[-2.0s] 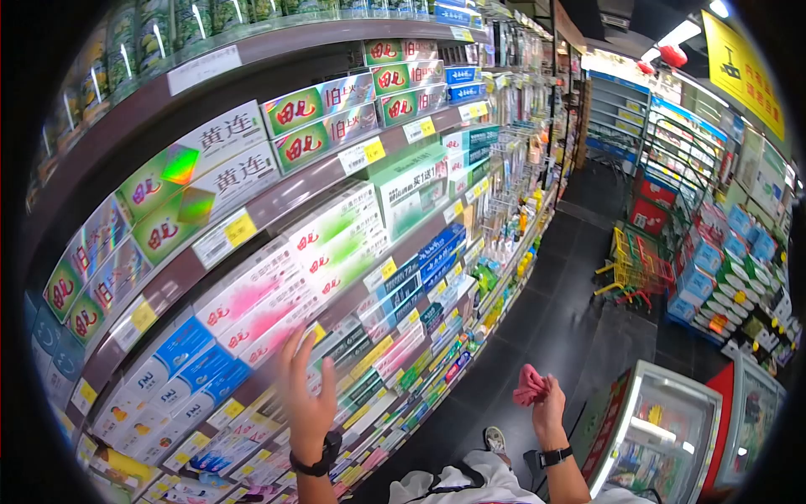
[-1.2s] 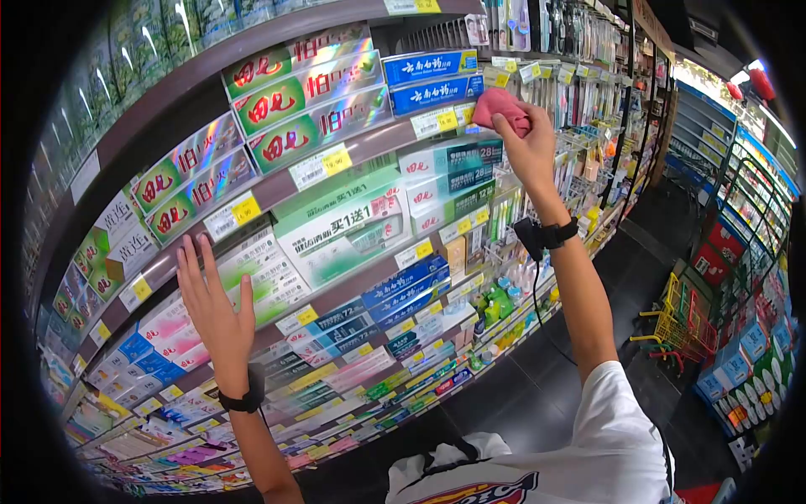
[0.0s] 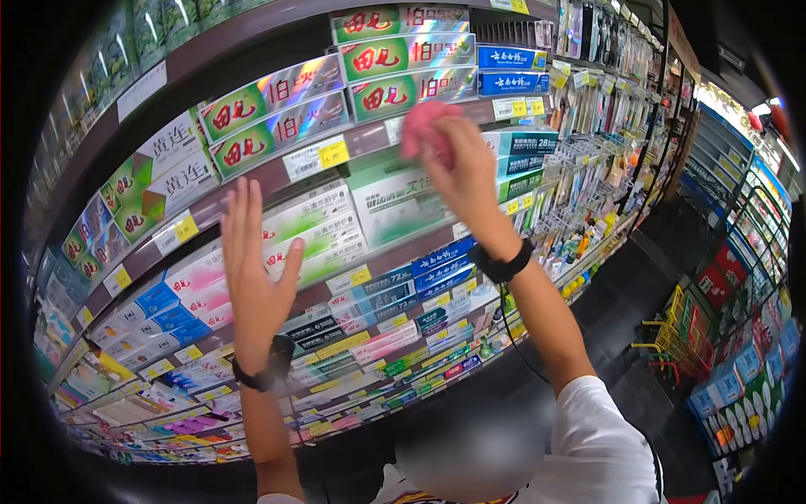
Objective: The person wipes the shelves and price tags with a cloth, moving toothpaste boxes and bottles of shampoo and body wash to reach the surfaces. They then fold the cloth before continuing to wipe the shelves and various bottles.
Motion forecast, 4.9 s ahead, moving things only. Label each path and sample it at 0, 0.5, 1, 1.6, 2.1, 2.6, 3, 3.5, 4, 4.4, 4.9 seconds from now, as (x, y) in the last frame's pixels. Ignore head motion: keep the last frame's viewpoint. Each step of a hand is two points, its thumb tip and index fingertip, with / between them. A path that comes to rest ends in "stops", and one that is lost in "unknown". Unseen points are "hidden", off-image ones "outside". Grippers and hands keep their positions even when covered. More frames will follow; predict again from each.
pink cloth: (428, 130) (296, 188) (310, 165) (253, 191) (201, 223) (145, 272) (245, 200) (189, 233) (93, 312) (106, 297) (83, 323)
left hand: (291, 241)/(257, 184) (188, 288)/(159, 254) (143, 320)/(126, 294) (157, 312)/(126, 282) (156, 320)/(124, 286) (157, 323)/(125, 285) (212, 279)/(177, 232) (175, 298)/(140, 261) (102, 355)/(78, 337) (100, 354)/(78, 333) (127, 414)/(110, 395)
right hand: (430, 147)/(435, 124) (299, 216)/(293, 209) (313, 180)/(311, 169) (257, 210)/(256, 191) (209, 232)/(201, 215) (159, 288)/(145, 272) (250, 212)/(249, 188) (198, 245)/(185, 227) (103, 322)/(89, 313) (111, 303)/(101, 291) (90, 331)/(79, 322)

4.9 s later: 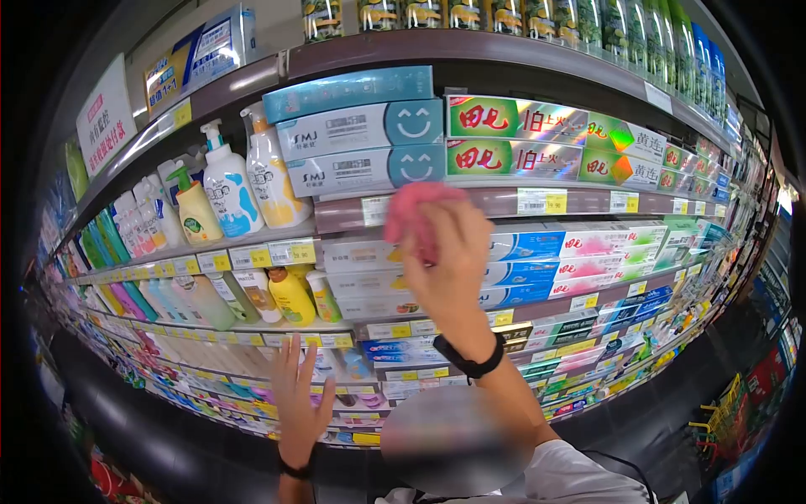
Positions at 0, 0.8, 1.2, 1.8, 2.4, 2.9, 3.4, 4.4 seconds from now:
pink cloth: (417, 215) (432, 214) (341, 218) (354, 222) (381, 222) (388, 332) (435, 336) (414, 335)
left hand: (328, 380)/(312, 344) (352, 458)/(343, 439) (347, 443)/(342, 442) (328, 462)/(331, 483) (328, 468)/(331, 480) (339, 465)/(340, 475) (358, 453)/(356, 454) (379, 336)/(375, 332)
right hand: (415, 235)/(426, 208) (428, 227)/(440, 206) (345, 230)/(346, 205) (355, 233)/(358, 209) (378, 233)/(385, 207) (389, 342)/(393, 328) (436, 345)/(439, 330) (412, 340)/(417, 326)

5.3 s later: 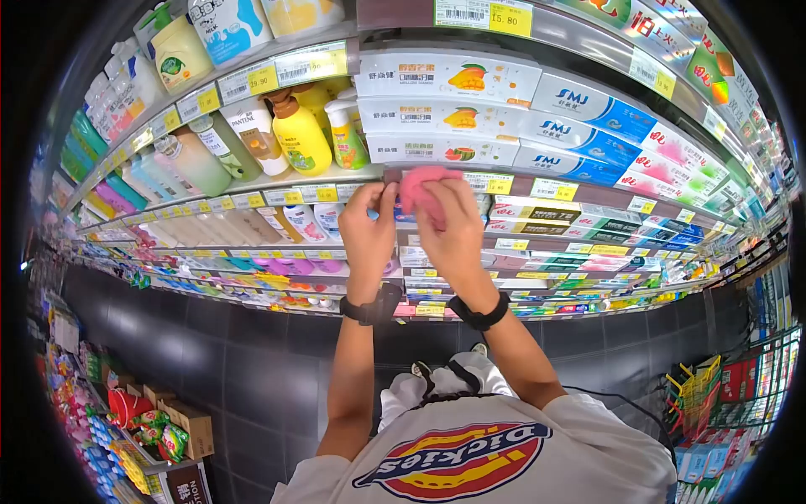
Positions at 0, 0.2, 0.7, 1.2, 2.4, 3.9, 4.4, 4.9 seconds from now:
pink cloth: (423, 192) (500, 195) (389, 183) (554, 201) (627, 210) (710, 230) (723, 229) (719, 229)
left hand: (394, 188)/(388, 193) (395, 187)/(391, 194) (367, 180)/(383, 201) (393, 187)/(386, 194) (577, 218)/(578, 212) (628, 226)/(635, 206) (665, 230)/(678, 212) (666, 231)/(680, 213)
right hand: (423, 207)/(430, 185) (494, 204)/(505, 187) (388, 207)/(390, 179) (546, 207)/(562, 194) (621, 222)/(633, 211) (707, 232)/(712, 229) (719, 232)/(725, 229) (717, 233)/(722, 229)

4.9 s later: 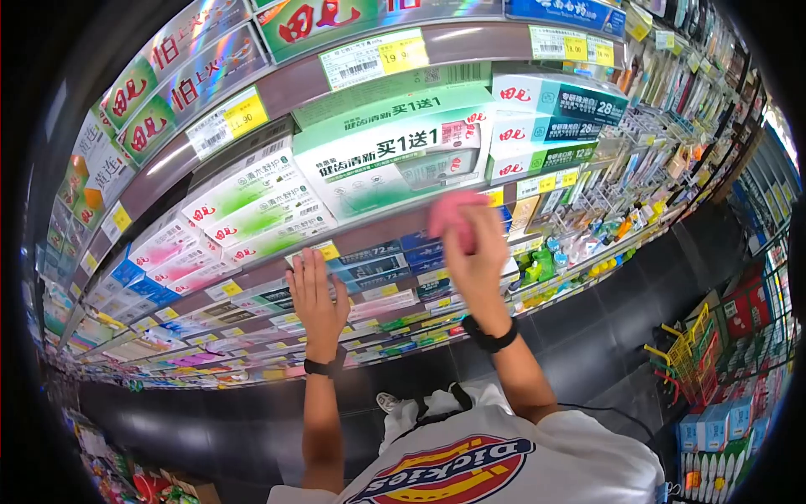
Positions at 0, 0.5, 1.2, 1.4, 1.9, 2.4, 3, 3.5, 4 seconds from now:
pink cloth: (455, 215) (475, 212) (582, 184) (551, 195) (541, 203) (512, 212) (538, 257) (513, 258) (499, 263)
right hand: (456, 226)/(463, 212) (475, 219)/(483, 207) (579, 189)/(589, 179) (552, 200)/(563, 188) (543, 207)/(552, 195) (514, 221)/(523, 206) (536, 260)/(544, 254) (507, 259)/(514, 253) (494, 270)/(499, 265)

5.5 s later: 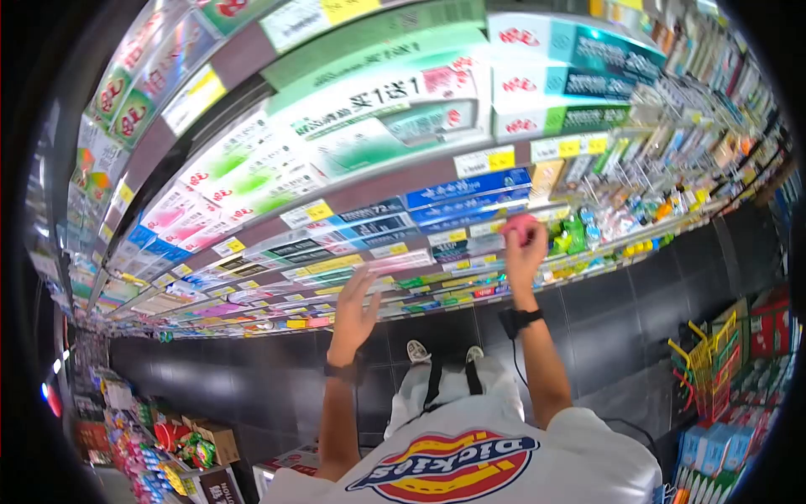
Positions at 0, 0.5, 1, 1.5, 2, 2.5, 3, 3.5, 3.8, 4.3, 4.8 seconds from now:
pink cloth: (519, 228) (444, 248) (402, 258) (406, 258) (404, 262) (395, 261) (440, 251) (391, 258) (320, 278) (324, 276) (330, 276)
left hand: (376, 294)/(375, 275) (334, 326)/(330, 309) (276, 341)/(269, 328) (279, 302)/(261, 282) (276, 305)/(261, 283) (281, 302)/(267, 284) (286, 297)/(269, 278) (283, 302)/(269, 279) (273, 308)/(261, 282) (244, 318)/(233, 297) (243, 314)/(234, 294)
right hand: (513, 231)/(518, 229) (443, 254)/(447, 252) (394, 261)/(402, 254) (401, 260)/(405, 257) (402, 265)/(406, 262) (395, 265)/(401, 264) (437, 254)/(445, 255) (388, 261)/(395, 262) (316, 279)/(321, 280) (322, 275)/(330, 275) (326, 273)/(336, 274)

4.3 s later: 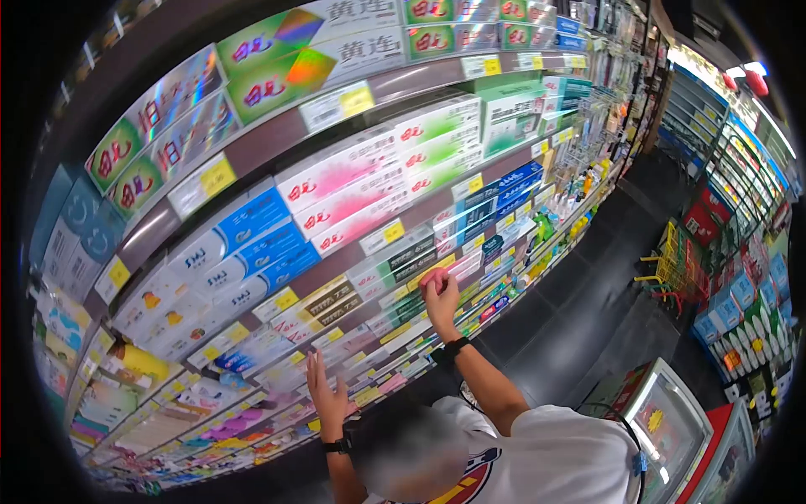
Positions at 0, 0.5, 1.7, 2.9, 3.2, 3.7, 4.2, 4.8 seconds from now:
pink cloth: (433, 280) (428, 287) (392, 307) (293, 372) (278, 378) (264, 386) (264, 387) (281, 376)
left hand: (339, 375)/(318, 353) (335, 373)/(315, 351) (330, 402)/(307, 386) (267, 424)/(248, 407) (273, 454)/(261, 438) (256, 426)/(243, 404) (268, 416)/(247, 390) (277, 409)/(254, 385)
right hand: (432, 278)/(438, 278) (425, 284)/(431, 284) (390, 306)/(398, 306) (288, 371)/(294, 368) (274, 382)/(280, 379) (259, 386)/(264, 384) (260, 388)/(267, 383) (278, 377)/(283, 378)

